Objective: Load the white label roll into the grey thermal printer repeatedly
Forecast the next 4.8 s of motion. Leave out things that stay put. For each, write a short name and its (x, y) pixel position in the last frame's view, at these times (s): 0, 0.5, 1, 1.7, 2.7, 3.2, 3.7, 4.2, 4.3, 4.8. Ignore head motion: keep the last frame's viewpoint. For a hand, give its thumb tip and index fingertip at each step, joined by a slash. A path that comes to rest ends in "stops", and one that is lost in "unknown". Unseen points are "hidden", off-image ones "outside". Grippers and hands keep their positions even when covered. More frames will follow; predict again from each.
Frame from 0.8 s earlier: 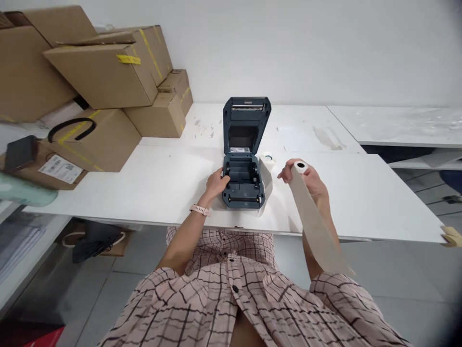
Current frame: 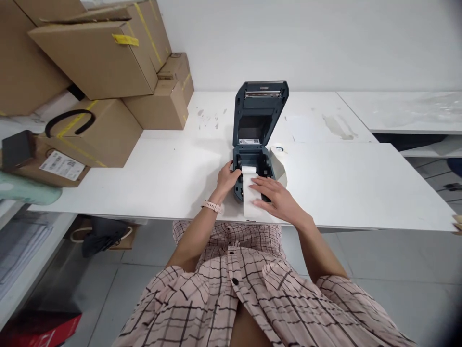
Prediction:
grey thermal printer with hinged lid: (253, 148) (254, 150) (255, 149) (259, 149) (256, 168) (258, 168) (257, 166) (261, 163) (262, 161) (251, 148)
left hand: (239, 171)/(239, 162) (241, 169)/(237, 162) (244, 168)/(238, 162) (269, 216)/(267, 194) (241, 205)/(241, 221) (259, 209)/(250, 221) (238, 200)/(232, 188) (244, 183)/(232, 162) (241, 165)/(234, 146) (244, 168)/(233, 150)
right hand: (253, 203)/(247, 187) (259, 200)/(249, 193) (259, 200)/(251, 194) (296, 138)/(293, 112) (268, 186)/(258, 177) (268, 187)/(260, 175) (254, 189)/(250, 178) (285, 183)/(293, 159) (290, 166)/(303, 139) (263, 131)/(261, 120)

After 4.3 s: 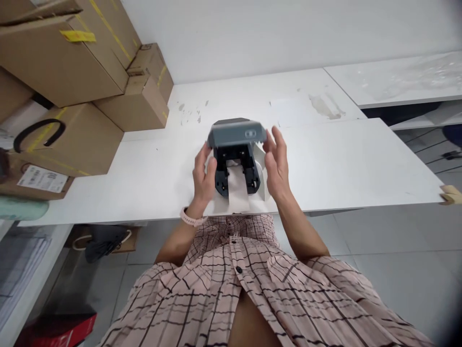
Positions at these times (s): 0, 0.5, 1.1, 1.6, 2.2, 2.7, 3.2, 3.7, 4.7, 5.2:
grey thermal printer with hinged lid: (236, 154) (231, 140) (232, 140) (233, 139) (232, 140) (234, 141) (232, 139) (232, 138) (231, 141) (231, 144)
large white label roll: (260, 142) (260, 142) (260, 142) (260, 142) (260, 142) (269, 129) (232, 158) stops
small white label roll: (234, 164) (234, 164) (233, 166) (292, 168) (281, 158) stops
left hand: (215, 161)/(207, 141) (227, 162)/(215, 144) (222, 166)/(212, 144) (222, 166)/(213, 144) (221, 167)/(213, 145) (222, 167)/(215, 145) (222, 166)/(214, 145) (223, 166)/(215, 145) (235, 183)/(215, 165) (233, 196)/(218, 176)
right hand: (262, 156)/(272, 127) (237, 122)/(234, 110) (231, 168)/(225, 165) (291, 173)/(287, 165) (271, 150)/(269, 131) (261, 135)/(259, 120) (226, 169)/(222, 153) (230, 191)/(223, 180) (258, 150)/(253, 137) (263, 83)/(243, 84)

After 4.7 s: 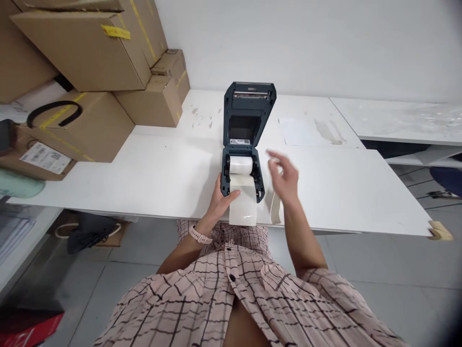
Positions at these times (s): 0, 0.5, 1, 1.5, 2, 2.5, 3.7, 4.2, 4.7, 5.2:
grey thermal printer with hinged lid: (242, 148) (243, 152) (243, 168) (243, 170) (244, 170) (243, 168) (246, 154) (243, 149) stops
large white label roll: (241, 165) (241, 165) (241, 165) (241, 165) (241, 165) (241, 165) (241, 165) (241, 165) (239, 166) (285, 153)
left hand: (240, 189)/(223, 169) (237, 202)/(223, 180) (230, 181)/(215, 167) (233, 182)/(218, 168) (245, 214)/(237, 223) (228, 201)/(227, 213) (224, 152)/(219, 135) (228, 170)/(222, 152) (225, 171)/(223, 170) (224, 170)/(224, 171)
right hand: (269, 161)/(265, 149) (286, 102)/(264, 99) (257, 189)/(250, 180) (257, 190)/(250, 183) (241, 195)/(240, 181) (244, 187)/(243, 181) (279, 150)/(282, 126) (252, 115)/(272, 84) (236, 176)/(227, 149) (277, 162)/(275, 122)

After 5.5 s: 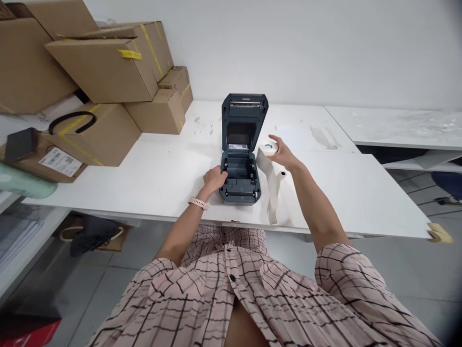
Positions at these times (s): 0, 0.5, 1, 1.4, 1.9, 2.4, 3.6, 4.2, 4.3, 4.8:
grey thermal printer with hinged lid: (240, 153) (240, 153) (241, 151) (240, 152) (241, 151) (241, 152) (241, 164) (240, 170) stops
small white label roll: (282, 175) (282, 175) (242, 163) (235, 173) (236, 173) stops
left hand: (223, 173)/(223, 175) (223, 173)/(224, 174) (223, 173)/(224, 174) (224, 173)/(225, 173) (227, 173)/(226, 170) (229, 172)/(226, 170) (216, 192)/(217, 181) (233, 185)/(220, 170) (233, 191)/(220, 177) (243, 210)/(235, 217)
right hand: (262, 158)/(268, 136) (287, 168)/(287, 155) (249, 170)/(244, 163) (237, 175)/(231, 166) (238, 196)/(230, 189) (239, 196)/(231, 190) (273, 140)/(254, 133) (249, 182)/(244, 168) stops

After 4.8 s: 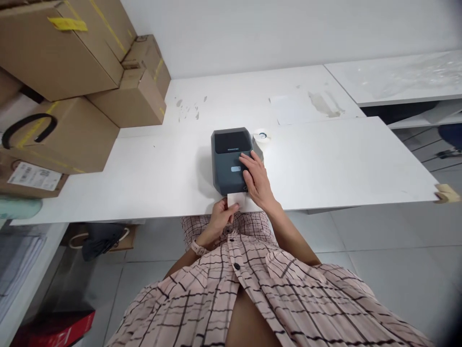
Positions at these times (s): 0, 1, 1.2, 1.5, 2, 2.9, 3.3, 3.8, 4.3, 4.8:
grey thermal printer with hinged lid: (232, 160) (234, 158) (233, 159) (235, 155) (233, 140) (232, 137) stops
large white label roll: (261, 139) (261, 139) (261, 139) (261, 139) (261, 139) (261, 139) (261, 139) (261, 139) (260, 138) (231, 150)
small white label roll: (233, 162) (233, 162) (233, 162) (233, 162) (233, 162) (230, 164) (287, 167) (283, 152) stops
left hand: (242, 201)/(235, 208) (232, 189)/(213, 171) (232, 189)/(212, 171) (227, 187)/(214, 168) (223, 161)/(212, 150) unknown
right hand: (245, 173)/(238, 158) (236, 175)/(232, 161) (240, 187)/(242, 168) (250, 186)/(266, 163) (248, 127)/(270, 87) (229, 165)/(223, 162) (289, 172)/(282, 163) (283, 158)/(283, 139) (260, 147)/(258, 134) (233, 162)/(227, 142)

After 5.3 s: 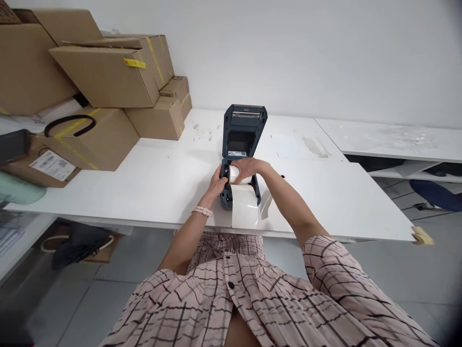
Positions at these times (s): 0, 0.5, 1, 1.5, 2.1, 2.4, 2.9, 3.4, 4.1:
grey thermal printer with hinged lid: (240, 158) (241, 159) (241, 158) (241, 157) (243, 175) (241, 177) (242, 177) (240, 178) (242, 173)
left hand: (227, 180)/(225, 163) (228, 178)/(224, 164) (229, 175)/(224, 163) (235, 197)/(223, 183) (217, 181)/(212, 172) (230, 183)/(218, 172) (229, 189)/(218, 177) unknown
right hand: (236, 184)/(230, 170) (235, 202)/(230, 190) (234, 206)/(229, 193) (273, 135)/(272, 119) (261, 179)/(255, 168) (254, 185)/(263, 173) (253, 190)/(261, 178) (253, 190)/(259, 179) (242, 192)/(239, 181)

